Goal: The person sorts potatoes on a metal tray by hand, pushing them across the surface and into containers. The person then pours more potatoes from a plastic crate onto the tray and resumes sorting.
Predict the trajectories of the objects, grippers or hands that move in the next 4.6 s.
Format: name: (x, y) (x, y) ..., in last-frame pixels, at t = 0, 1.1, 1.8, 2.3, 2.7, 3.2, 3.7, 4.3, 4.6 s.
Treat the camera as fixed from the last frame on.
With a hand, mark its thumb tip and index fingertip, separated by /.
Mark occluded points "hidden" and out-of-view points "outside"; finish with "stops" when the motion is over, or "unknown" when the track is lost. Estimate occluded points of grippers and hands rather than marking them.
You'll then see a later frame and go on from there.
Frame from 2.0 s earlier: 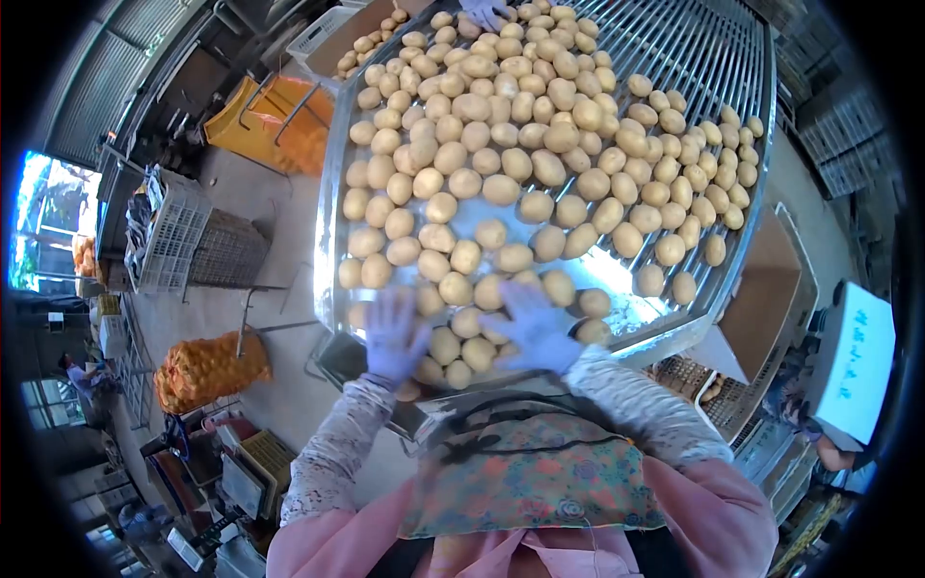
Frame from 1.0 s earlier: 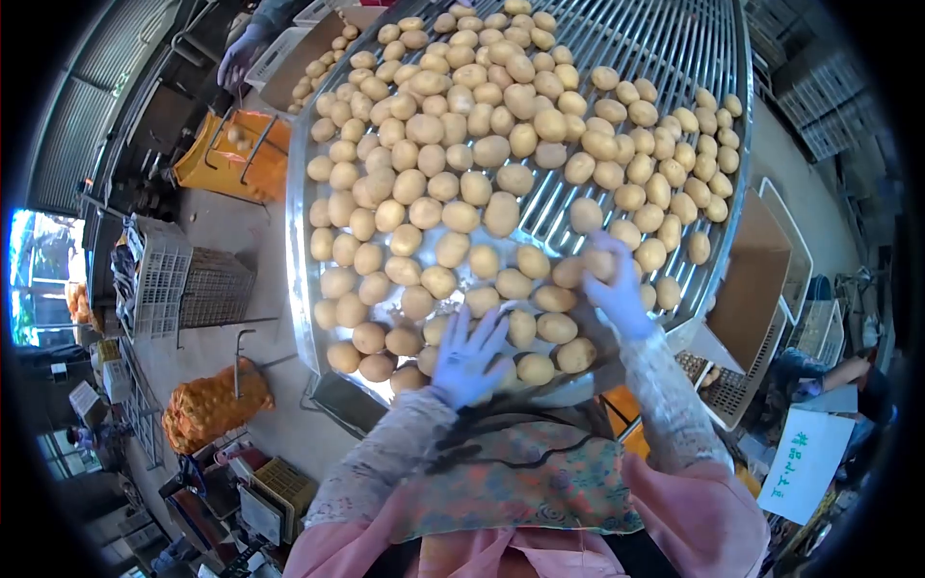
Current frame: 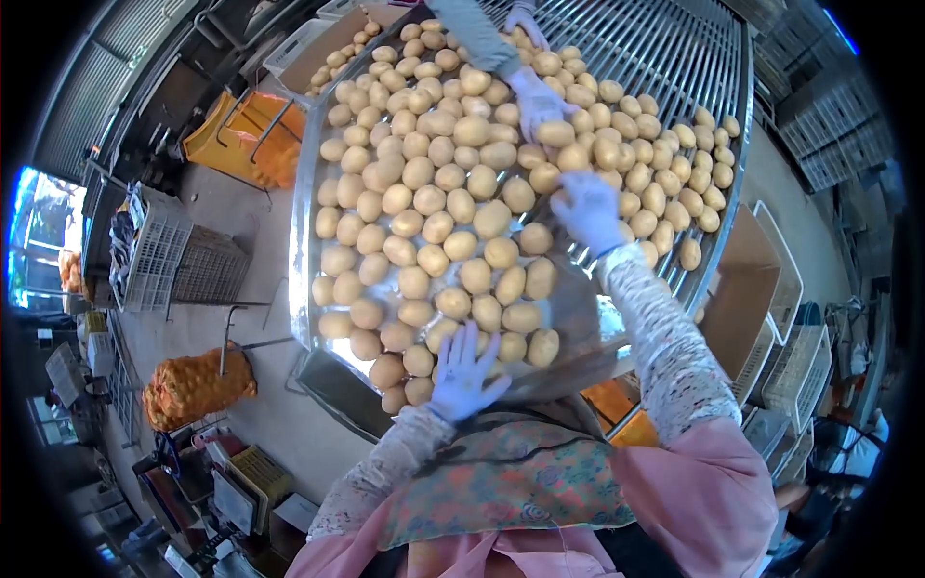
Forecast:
oval yellow potato: hidden (574, 248) (563, 249) (747, 294) hidden hidden hidden hidden hidden
left hand: (492, 370)/(476, 328) (486, 313)/(453, 276) (459, 382)/(444, 338) (436, 258)/(401, 230) (464, 394)/(461, 353) (504, 367)/(490, 327) (444, 213)/(431, 184) (536, 358)/(540, 308) (395, 305)/(365, 282)
right hand: (555, 194)/(559, 187) (692, 288)/(718, 269) (553, 250)/(556, 226) (739, 296)/(765, 288) (565, 311)/(578, 264) (493, 217)/(489, 197) (489, 318)/(477, 283) (647, 325)/(648, 310) (693, 337)/(712, 314)

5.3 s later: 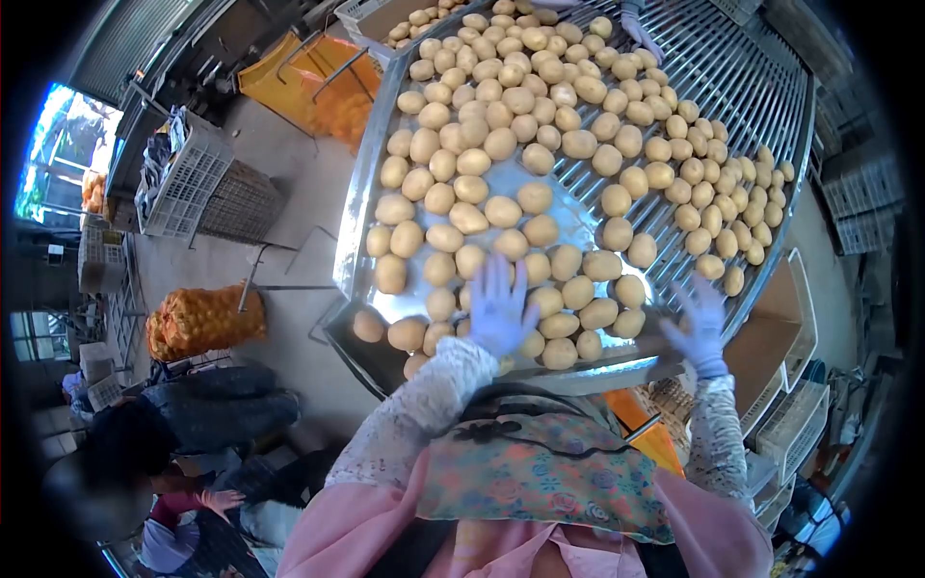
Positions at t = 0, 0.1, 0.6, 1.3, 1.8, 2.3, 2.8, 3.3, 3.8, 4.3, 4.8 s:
oval yellow potato: hidden hidden hidden hidden (532, 179) (555, 181) (760, 332) hidden hidden hidden hidden
oval yellow potato: hidden hidden hidden hidden hidden hidden hidden (641, 234) (641, 234) (622, 161) (715, 268)
left hand: (531, 307)/(501, 263) (527, 349)/(517, 301) (515, 315)/(483, 274) (540, 307)/(529, 259) (514, 296)/(482, 258) (474, 251)/(464, 221) (561, 196)/(548, 174) (488, 343)/(493, 298) (492, 363)/(496, 321) (527, 350)/(526, 305) (550, 318)/(542, 268)
right hand: (668, 329)/(679, 290) (600, 345)/(602, 301) (484, 227)/(492, 203) (677, 316)/(698, 282) (542, 216)/(535, 194) (557, 198)/(549, 170) (744, 332)/(765, 326) (752, 336)/(760, 326) (564, 321)/(574, 274) (618, 171)/(616, 149) (705, 258)/(716, 243)

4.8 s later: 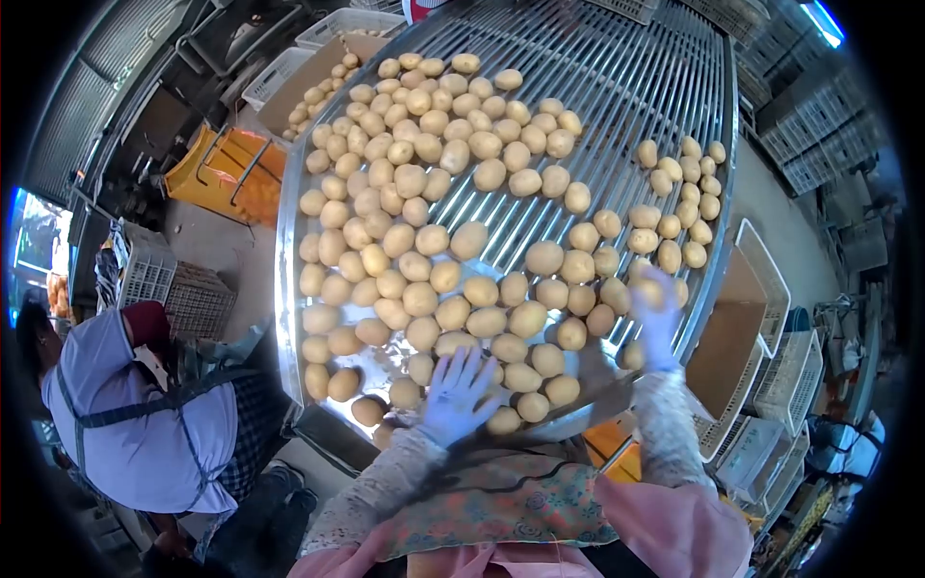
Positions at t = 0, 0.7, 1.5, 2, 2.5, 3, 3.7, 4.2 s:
oval yellow potato: (584, 237) (564, 230) hidden hidden hidden hidden hidden hidden
oval yellow potato: hidden hidden hidden (669, 256) (644, 233) hidden hidden hidden
left hand: (483, 389)/(463, 346) (414, 398)/(385, 366) (442, 405)/(426, 368) (523, 371)/(506, 331) (473, 398)/(448, 359) (484, 356)/(465, 319) (393, 353)/(367, 323) (448, 440)/(451, 406)
right hand: (631, 293)/(641, 272) (559, 245)/(567, 217) (598, 269)/(607, 243) (654, 288)/(675, 270) (637, 244)/(647, 225) (696, 320)/(711, 293) (724, 330)/(742, 312) (531, 413)/(519, 367)

